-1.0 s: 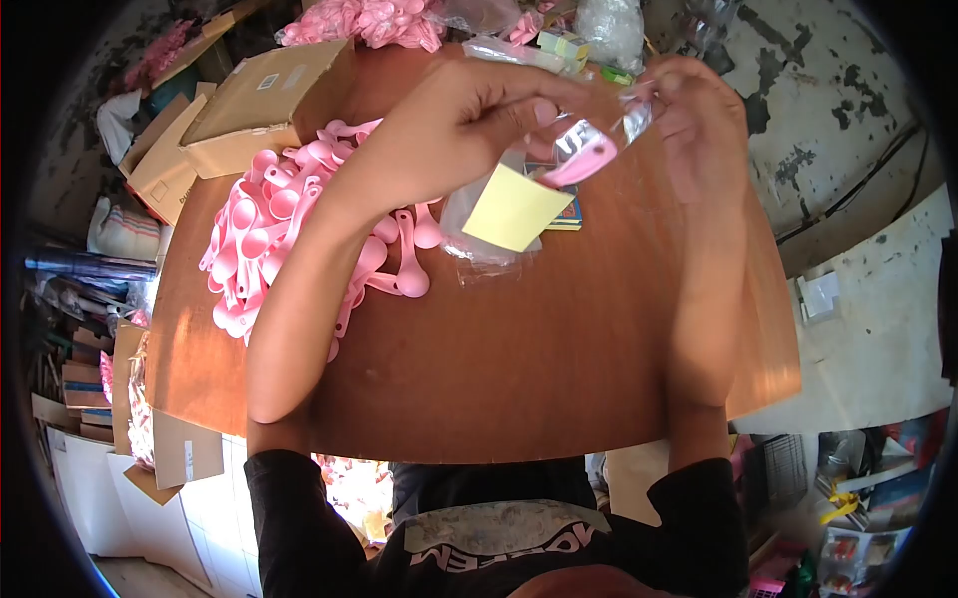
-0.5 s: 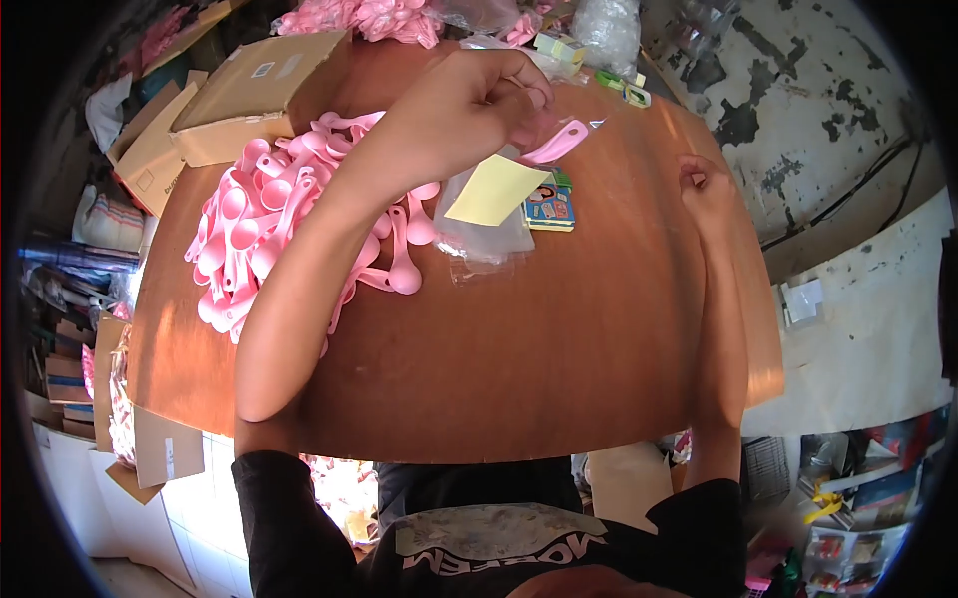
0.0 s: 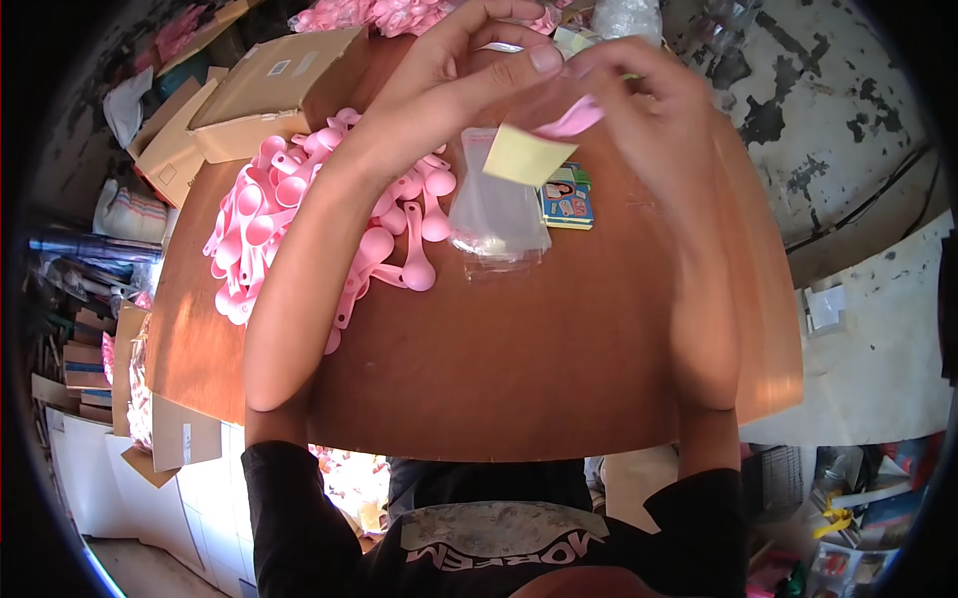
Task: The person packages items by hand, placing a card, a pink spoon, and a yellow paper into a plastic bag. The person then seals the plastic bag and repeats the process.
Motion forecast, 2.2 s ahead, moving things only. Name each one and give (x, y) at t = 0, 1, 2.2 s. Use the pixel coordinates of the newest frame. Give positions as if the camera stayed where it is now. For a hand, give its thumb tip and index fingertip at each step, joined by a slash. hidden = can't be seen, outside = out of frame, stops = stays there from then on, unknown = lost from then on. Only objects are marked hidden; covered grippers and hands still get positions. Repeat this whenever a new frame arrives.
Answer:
clear plastic bag with yellow paper and pink spoon: (539, 139) (546, 119) (538, 150)
left hand: (542, 65)/(534, 20) (551, 84)/(548, 62) (487, 79)/(524, 69)
right hand: (579, 62)/(577, 66) (580, 70)/(565, 71) (602, 106)/(583, 95)

